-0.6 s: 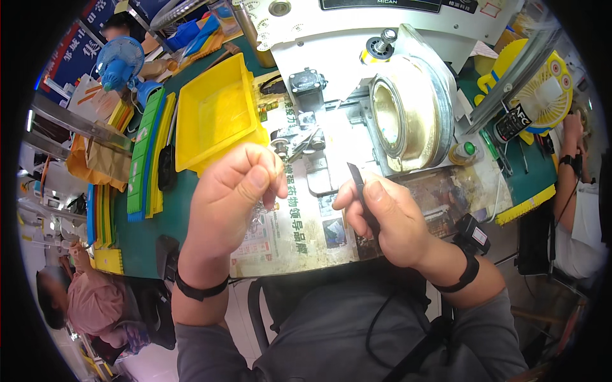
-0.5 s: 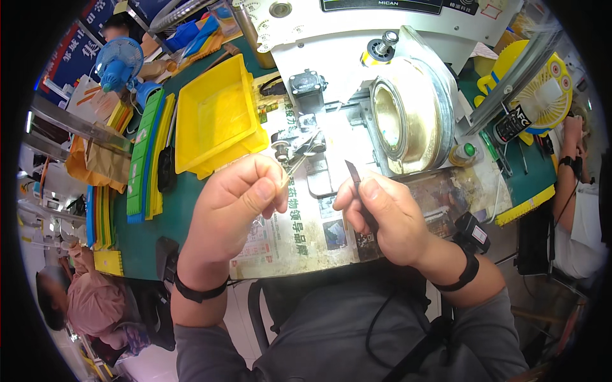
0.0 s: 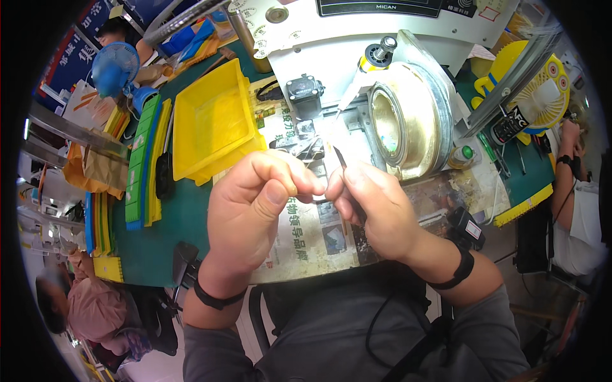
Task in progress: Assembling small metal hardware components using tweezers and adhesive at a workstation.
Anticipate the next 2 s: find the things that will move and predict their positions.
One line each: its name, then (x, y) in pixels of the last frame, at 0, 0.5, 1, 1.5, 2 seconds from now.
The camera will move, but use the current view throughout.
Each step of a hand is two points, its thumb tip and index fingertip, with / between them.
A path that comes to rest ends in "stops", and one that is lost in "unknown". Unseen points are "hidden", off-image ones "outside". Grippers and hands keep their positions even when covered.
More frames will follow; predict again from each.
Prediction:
black tweezers: (350, 183) (337, 170) hidden hidden hidden
thin metal wire component: (311, 169) (311, 166) (323, 177) hidden hidden
left hand: (280, 183)/(286, 192) (290, 194)/(295, 199) (282, 230)/(290, 234) (204, 122)/(200, 117) (253, 154)/(256, 148)
right hand: (350, 170)/(331, 196) (337, 154)/(331, 182) (329, 152)/(327, 182) (370, 227)/(372, 230) (379, 246)/(378, 225)

